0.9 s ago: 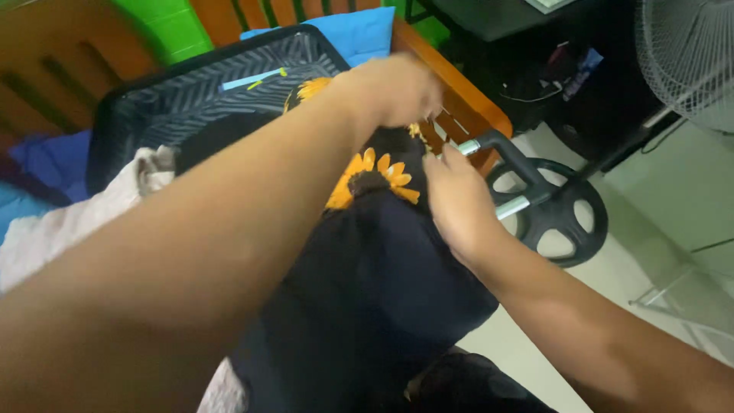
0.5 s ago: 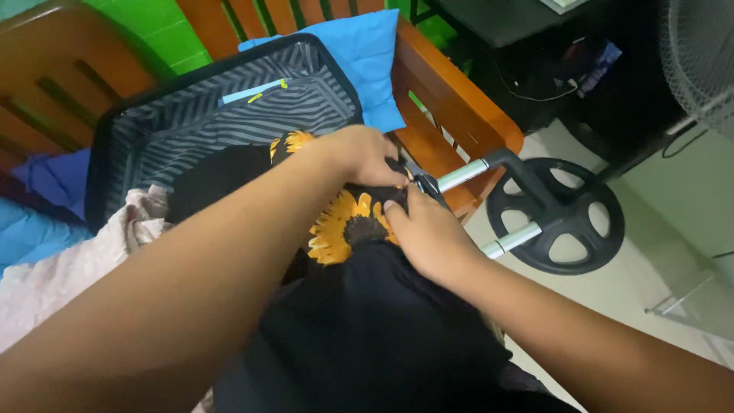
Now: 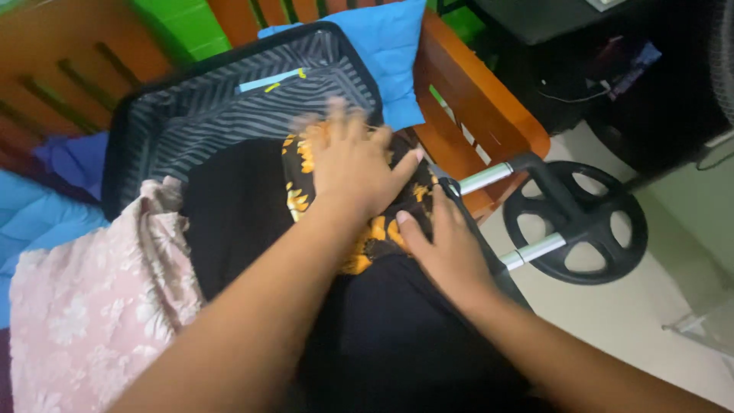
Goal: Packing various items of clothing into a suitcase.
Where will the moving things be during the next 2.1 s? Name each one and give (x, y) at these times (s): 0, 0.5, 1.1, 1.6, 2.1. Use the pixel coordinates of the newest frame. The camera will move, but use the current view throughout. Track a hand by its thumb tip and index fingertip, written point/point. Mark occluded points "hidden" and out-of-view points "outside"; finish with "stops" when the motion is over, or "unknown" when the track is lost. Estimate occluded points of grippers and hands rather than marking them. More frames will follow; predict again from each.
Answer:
black sunflower-print garment: (361, 201) (378, 194) (383, 206) (382, 222) (376, 188)
left hand: (417, 160)/(387, 127) (376, 158)/(328, 126) (414, 208)/(315, 176) (367, 239)/(325, 188) (382, 202)/(346, 162)
right hand: (404, 216)/(438, 183) (379, 147)/(365, 128) (311, 172)/(306, 136) (313, 182)/(308, 154) (346, 133)/(348, 119)

